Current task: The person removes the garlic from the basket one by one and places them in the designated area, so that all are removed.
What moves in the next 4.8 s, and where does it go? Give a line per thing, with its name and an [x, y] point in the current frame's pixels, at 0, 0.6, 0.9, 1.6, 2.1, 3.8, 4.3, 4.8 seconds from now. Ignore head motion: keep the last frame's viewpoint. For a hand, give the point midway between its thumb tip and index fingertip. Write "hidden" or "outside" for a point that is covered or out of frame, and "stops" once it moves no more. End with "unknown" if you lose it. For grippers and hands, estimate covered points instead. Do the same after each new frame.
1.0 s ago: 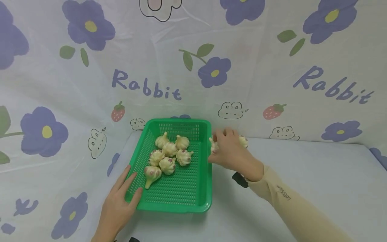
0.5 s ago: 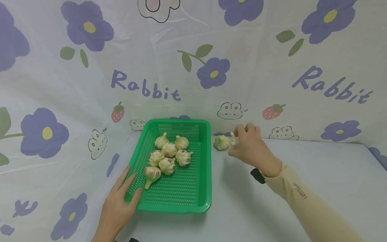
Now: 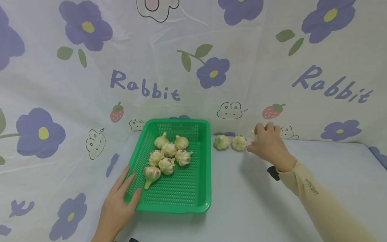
right hand: [251, 140] [256, 141] [253, 141] [251, 141] [253, 141] [215, 132] [191, 137] [179, 142]

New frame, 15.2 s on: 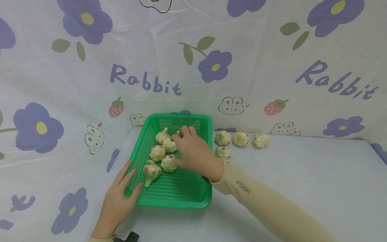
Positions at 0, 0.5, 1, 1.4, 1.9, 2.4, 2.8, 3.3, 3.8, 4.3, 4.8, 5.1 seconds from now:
long-stemmed garlic bulb: [152, 172] [152, 172] [152, 172] [149, 175] [151, 178] [151, 179] [152, 180] [152, 179] [153, 171] [156, 162] [170, 153] [184, 148]
right hand: [179, 147] [162, 155] [155, 162] [153, 167] [154, 172] [153, 173] [155, 172] [156, 172] [160, 166] [162, 159] [172, 152] [187, 146]

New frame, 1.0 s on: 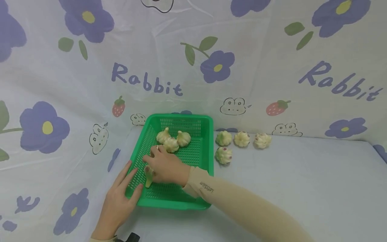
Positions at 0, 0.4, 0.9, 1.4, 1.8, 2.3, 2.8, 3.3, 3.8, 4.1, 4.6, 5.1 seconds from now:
long-stemmed garlic bulb: [149, 173] [150, 175] [152, 178] [152, 179] [153, 180] [153, 179] [154, 171] [157, 162] [171, 154] [185, 149] [208, 146] [230, 147]
right hand: [156, 163] [154, 167] [155, 172] [154, 173] [156, 172] [157, 172] [160, 166] [163, 159] [174, 152] [188, 146] [209, 144] [228, 145]

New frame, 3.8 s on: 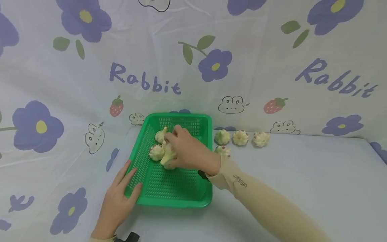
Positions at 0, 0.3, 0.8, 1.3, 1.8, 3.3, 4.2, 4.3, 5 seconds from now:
long-stemmed garlic bulb: [170, 152] [184, 146] [207, 143] [229, 145] [245, 148] [243, 157] stops
right hand: [172, 150] [187, 144] [208, 142] [226, 143] [243, 145] [241, 152] [241, 150] [241, 148] [239, 144]

